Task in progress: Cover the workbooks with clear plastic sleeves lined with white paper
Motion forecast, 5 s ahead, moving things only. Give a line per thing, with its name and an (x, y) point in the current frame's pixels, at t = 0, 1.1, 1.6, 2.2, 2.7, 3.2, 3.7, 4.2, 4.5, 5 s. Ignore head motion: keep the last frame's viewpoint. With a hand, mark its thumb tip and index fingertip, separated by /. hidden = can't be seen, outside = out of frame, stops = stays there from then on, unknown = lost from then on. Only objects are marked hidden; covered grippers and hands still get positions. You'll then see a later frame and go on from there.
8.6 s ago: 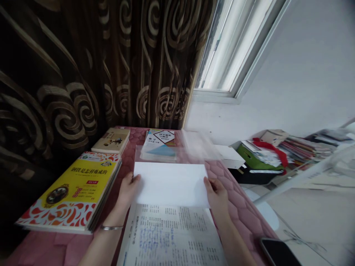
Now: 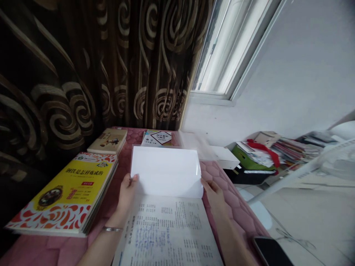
workbook with tan striped cover: hidden (166, 209) (166, 210) (167, 215) (165, 218) (158, 224) (163, 221) (161, 222) (161, 220) (162, 214)
clear plastic book sleeve: hidden (167, 162) (169, 162) (166, 170) (164, 172) (159, 181) (161, 181) (160, 180) stops

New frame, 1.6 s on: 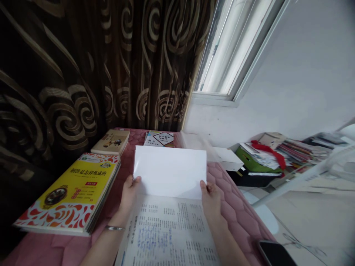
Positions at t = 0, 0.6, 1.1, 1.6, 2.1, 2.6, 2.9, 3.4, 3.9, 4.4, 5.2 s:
workbook with tan striped cover: (169, 211) (170, 217) (167, 219) (160, 225) (165, 223) (163, 223) (163, 221) (164, 215) (164, 216) (162, 216) (160, 217)
clear plastic book sleeve: (171, 163) (168, 171) (166, 173) (161, 182) (163, 182) (162, 181) (161, 180) (162, 179) (164, 180) (162, 179) (164, 182)
left hand: (143, 179)/(138, 181) (148, 187)/(147, 179) outside/(181, 264) unknown
right hand: (201, 181)/(201, 187) (196, 180)/(194, 181) (195, 180)/(194, 179) (194, 192)/(195, 184) (193, 191)/(189, 186) (156, 186)/(159, 176) (171, 188)/(173, 177) (162, 179)/(164, 171) (178, 173)/(181, 167) (180, 174)/(184, 167) (136, 176)/(145, 175)

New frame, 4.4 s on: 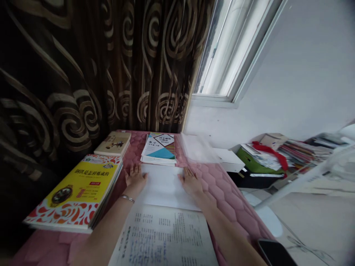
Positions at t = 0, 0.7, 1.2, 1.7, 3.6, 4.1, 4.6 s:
left hand: (146, 174)/(141, 167) (147, 206)/(143, 196) (149, 207)/(140, 191) (148, 207)/(141, 191) (200, 207)/(191, 188) (200, 207)/(192, 189) (196, 203)/(188, 186)
right hand: (180, 175)/(184, 168) (138, 177)/(146, 176) (138, 167)/(145, 167) (136, 169)/(144, 168) (191, 176)/(194, 179) (188, 168)/(192, 171) (194, 186)/(197, 189)

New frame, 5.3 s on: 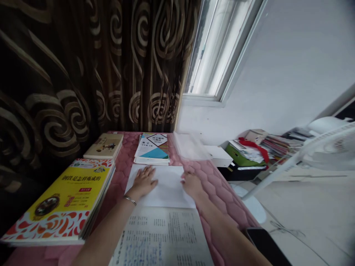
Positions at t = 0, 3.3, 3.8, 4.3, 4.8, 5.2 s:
workbook with tan striped cover: (160, 216) (175, 208) (174, 210) (157, 211) stops
clear plastic book sleeve: (159, 181) hidden hidden (157, 210) stops
left hand: (156, 181)/(155, 169) (133, 193)/(133, 185) (133, 198)/(138, 187) (132, 193)/(133, 188) (130, 199)/(135, 187) (130, 202)/(135, 188)

